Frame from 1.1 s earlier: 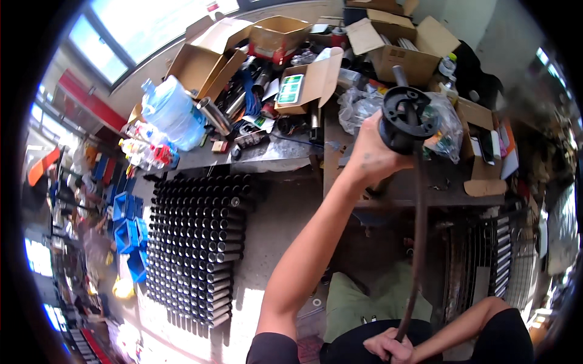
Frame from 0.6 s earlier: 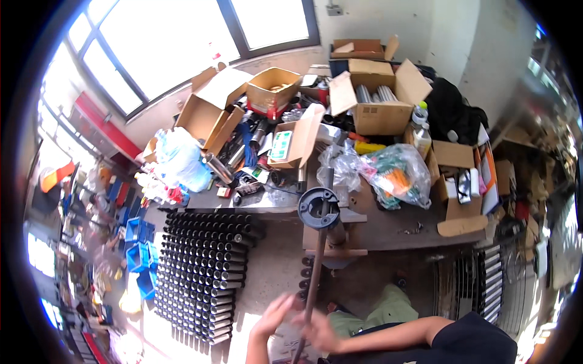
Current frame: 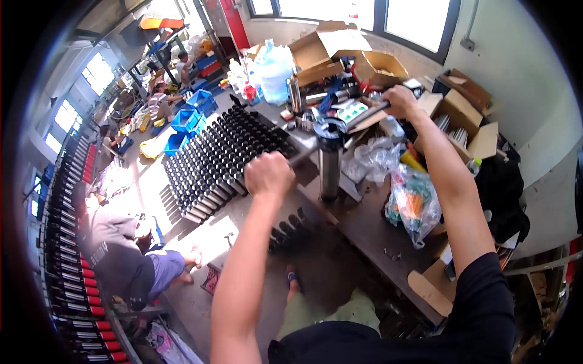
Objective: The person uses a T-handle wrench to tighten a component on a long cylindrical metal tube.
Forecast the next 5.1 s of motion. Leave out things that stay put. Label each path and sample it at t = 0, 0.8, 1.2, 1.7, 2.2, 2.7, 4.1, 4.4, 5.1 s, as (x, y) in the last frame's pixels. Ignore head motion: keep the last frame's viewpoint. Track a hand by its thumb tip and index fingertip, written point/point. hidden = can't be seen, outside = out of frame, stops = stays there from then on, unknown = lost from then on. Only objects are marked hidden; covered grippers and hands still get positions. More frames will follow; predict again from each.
steel cylinder with black end caps: (330, 164) (330, 164) (330, 164) (330, 164) (327, 150) (310, 168) (321, 208) (318, 209) (317, 200)
long dark metal rod: (326, 138) (370, 125) (336, 150) (371, 142) (339, 181) (479, 238) (347, 241) (343, 239) (384, 199)
left hand: (282, 166)/(275, 168) (302, 108)/(290, 102) (317, 111)/(310, 105) (329, 97)/(322, 92) (329, 193)/(341, 187) (295, 184)/(306, 156) (313, 186)/(332, 213) (312, 189)/(329, 214) (310, 184)/(332, 193)
right hand: (383, 106)/(386, 105) (419, 172)/(432, 172) (403, 215)/(414, 217) (378, 208)/(395, 211) (371, 217)/(372, 219) (423, 303)/(422, 314) (353, 297)/(351, 299) (351, 294)/(350, 302) (393, 292)/(394, 304)

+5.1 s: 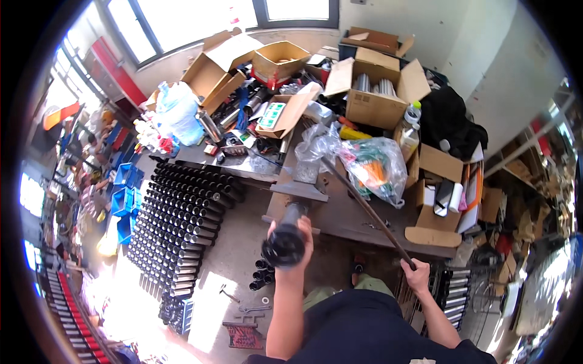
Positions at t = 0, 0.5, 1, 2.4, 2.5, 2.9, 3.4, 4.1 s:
steel cylinder with black end caps: (290, 229) (276, 181) (281, 182) (306, 215) (303, 203) (303, 205) (304, 223) (283, 214)
long dark metal rod: (369, 211) (350, 169) (354, 167) (366, 206) (363, 217) (342, 217) stops
left hand: (274, 219)/(299, 214) (264, 172)/(282, 173) (274, 173)/(291, 181) (296, 220)/(322, 205) (299, 213)/(324, 198) (301, 228)/(334, 207) (282, 223)/(320, 207) (259, 210)/(304, 215)
right hand: (402, 260)/(409, 268) (412, 178)/(418, 178) (421, 165)/(429, 172) (380, 245)/(383, 249) (366, 246)/(369, 253) (345, 245)/(347, 251) (382, 262)/(381, 265) (373, 271)/(375, 272)

